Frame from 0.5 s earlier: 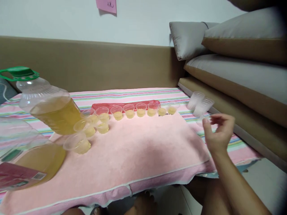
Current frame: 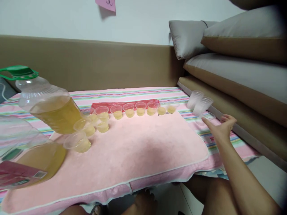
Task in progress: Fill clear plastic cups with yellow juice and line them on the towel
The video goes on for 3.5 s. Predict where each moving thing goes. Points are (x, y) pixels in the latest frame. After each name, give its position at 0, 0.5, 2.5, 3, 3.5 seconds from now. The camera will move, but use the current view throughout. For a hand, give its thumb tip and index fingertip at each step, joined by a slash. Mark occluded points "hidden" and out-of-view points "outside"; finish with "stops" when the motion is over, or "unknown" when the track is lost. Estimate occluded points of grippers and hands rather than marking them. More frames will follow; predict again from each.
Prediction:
clear plastic cup: (207, 121) (207, 122) (141, 139) stops
left hand: (154, 212)/(157, 209) (155, 214)/(156, 208) outside/(157, 211) stops
right hand: (200, 120)/(224, 117) (202, 119)/(222, 115) (138, 143)/(148, 125) stops

